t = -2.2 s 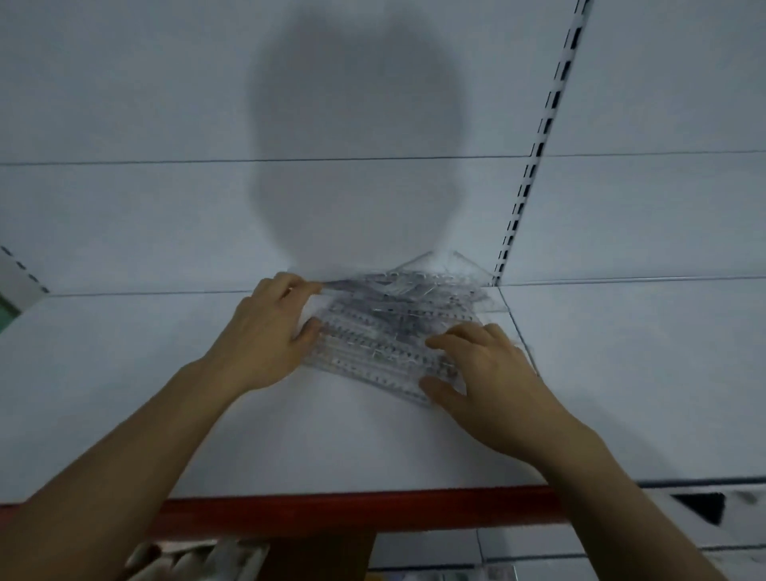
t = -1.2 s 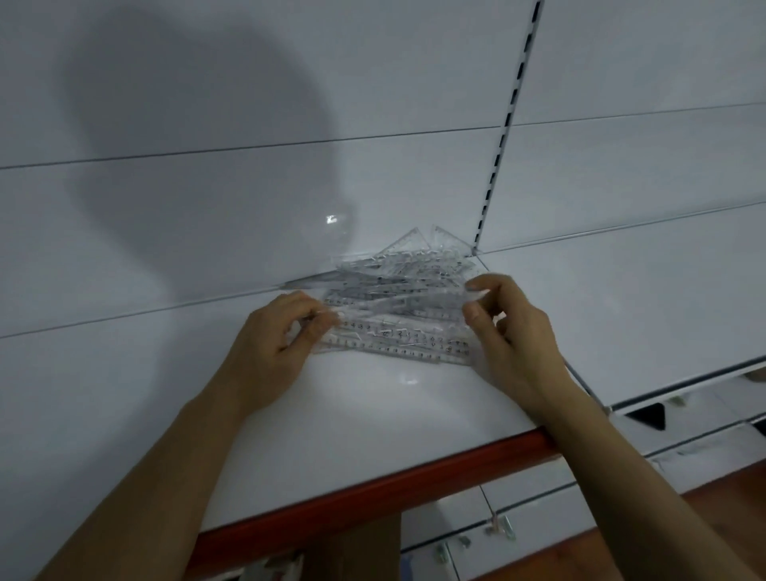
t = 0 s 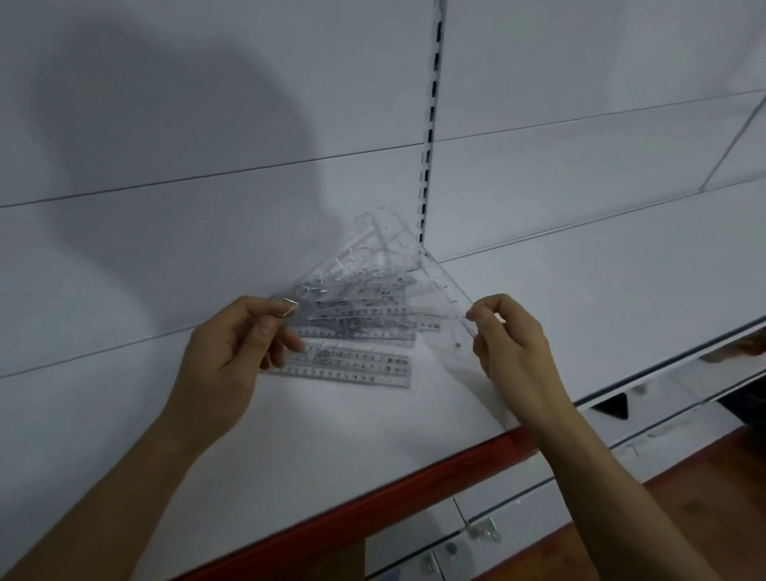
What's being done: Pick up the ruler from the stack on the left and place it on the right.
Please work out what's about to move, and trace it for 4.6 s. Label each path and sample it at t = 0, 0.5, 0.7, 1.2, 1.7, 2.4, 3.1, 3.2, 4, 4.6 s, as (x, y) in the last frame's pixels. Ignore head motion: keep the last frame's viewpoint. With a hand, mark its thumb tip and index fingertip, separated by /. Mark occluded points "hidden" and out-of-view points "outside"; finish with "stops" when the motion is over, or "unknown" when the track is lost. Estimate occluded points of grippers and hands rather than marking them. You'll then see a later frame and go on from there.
clear stencil ruler: (333, 264) (702, 215) outside outside outside outside hidden hidden hidden hidden
clear stencil ruler: (429, 273) (736, 263) outside outside outside outside outside hidden hidden hidden
left hand: (270, 319)/(293, 314) (599, 277)/(608, 275) (754, 245)/outside outside outside outside outside outside outside/(717, 248) (584, 450)/(500, 439)
right hand: (479, 308)/(469, 325) outside/(750, 307) outside outside outside outside outside outside outside (687, 383)/(608, 340)

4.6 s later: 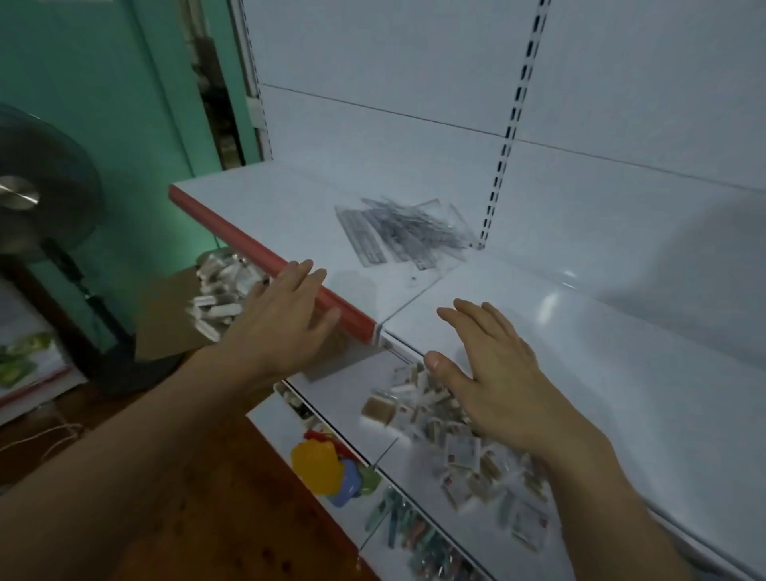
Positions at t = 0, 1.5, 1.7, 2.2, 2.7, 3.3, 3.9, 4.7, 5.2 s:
clear ruler with large numbers: hidden (352, 230) (349, 221) (364, 182) (366, 174) (394, 174) (697, 383) hidden hidden
clear ruler with large numbers: hidden hidden (341, 225) (341, 225) (342, 215) (417, 212) (753, 490) hidden hidden
left hand: (340, 302)/(323, 262) (333, 197)/(352, 199) (327, 186)/(349, 187) (328, 186)/(329, 196) (327, 182)/(332, 191) (339, 177)/(359, 192) (534, 339)/(576, 339) unknown
right hand: (430, 349)/(439, 302) (362, 245)/(369, 247) (377, 229)/(379, 231) (360, 252)/(390, 227) (370, 238)/(369, 239) (426, 289)/(427, 266) outside unknown

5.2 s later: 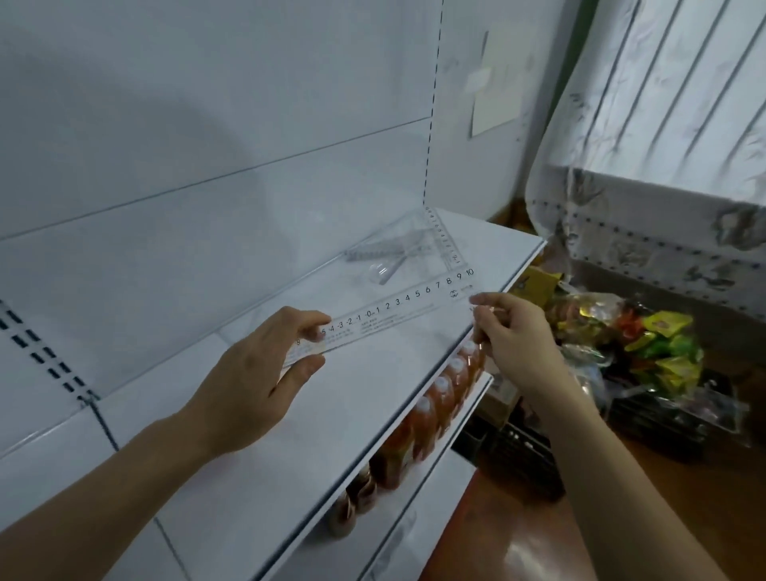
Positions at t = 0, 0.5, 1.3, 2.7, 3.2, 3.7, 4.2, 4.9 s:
clear ruler with large numbers: (393, 307) (382, 247) hidden hidden hidden hidden hidden hidden
clear ruler with large numbers: (450, 252) (434, 241) hidden hidden hidden hidden hidden hidden
left hand: (317, 354)/(326, 321) (354, 277)/(350, 260) (357, 282)/(331, 266) unknown
right hand: (480, 304)/(470, 299) (440, 257)/(432, 243) (427, 259)/(419, 252) unknown

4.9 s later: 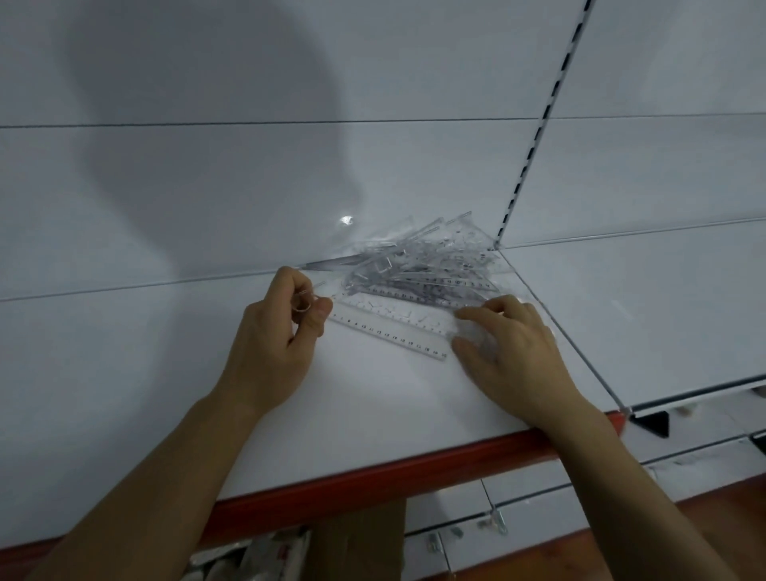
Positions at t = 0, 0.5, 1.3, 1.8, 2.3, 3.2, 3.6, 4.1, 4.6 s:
clear ruler with shape cutouts: (385, 264) (387, 263) (716, 261) outside outside outside outside hidden hidden
clear ruler with shape cutouts: (407, 317) (418, 314) outside outside outside outside outside hidden hidden
left hand: (325, 299)/(310, 307) (326, 301)/(313, 311) (660, 294)/(703, 305) outside outside outside outside outside outside
right hand: (457, 341)/(457, 317) (459, 331)/(457, 316) outside outside outside outside outside outside outside

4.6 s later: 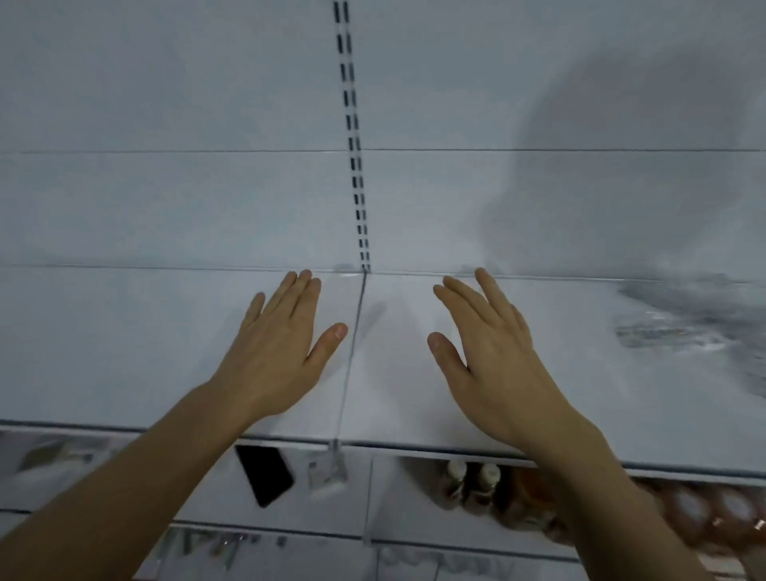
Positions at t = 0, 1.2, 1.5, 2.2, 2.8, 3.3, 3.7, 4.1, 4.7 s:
frosted plastic ruler: outside outside outside outside outside outside outside outside (64, 357)
clear triangular set square: hidden hidden hidden outside outside outside outside outside (87, 476)
left hand: (337, 327)/(313, 275) outside outside outside outside outside outside outside outside/(50, 349)
right hand: (436, 330)/(439, 286) outside outside outside outside outside outside outside outside/(57, 567)

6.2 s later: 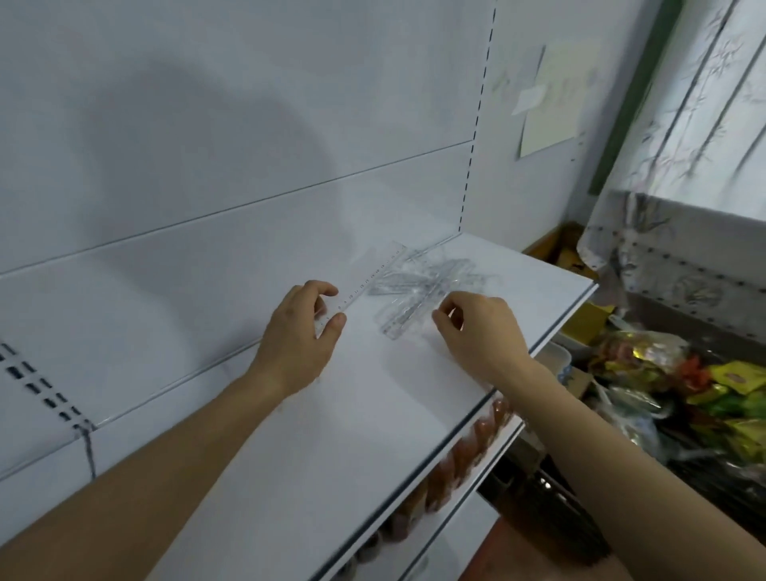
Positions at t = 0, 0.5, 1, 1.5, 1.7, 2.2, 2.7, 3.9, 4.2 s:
frosted plastic ruler: (365, 281) (426, 270) hidden hidden hidden hidden hidden hidden hidden
clear triangular set square: (413, 314) (470, 299) hidden hidden hidden hidden hidden hidden hidden
left hand: (339, 315)/(336, 295) (405, 294)/(399, 288) (310, 340)/(294, 320) outside unknown
right hand: (438, 310)/(442, 323) (488, 301)/(487, 301) (396, 332)/(396, 302) outside unknown

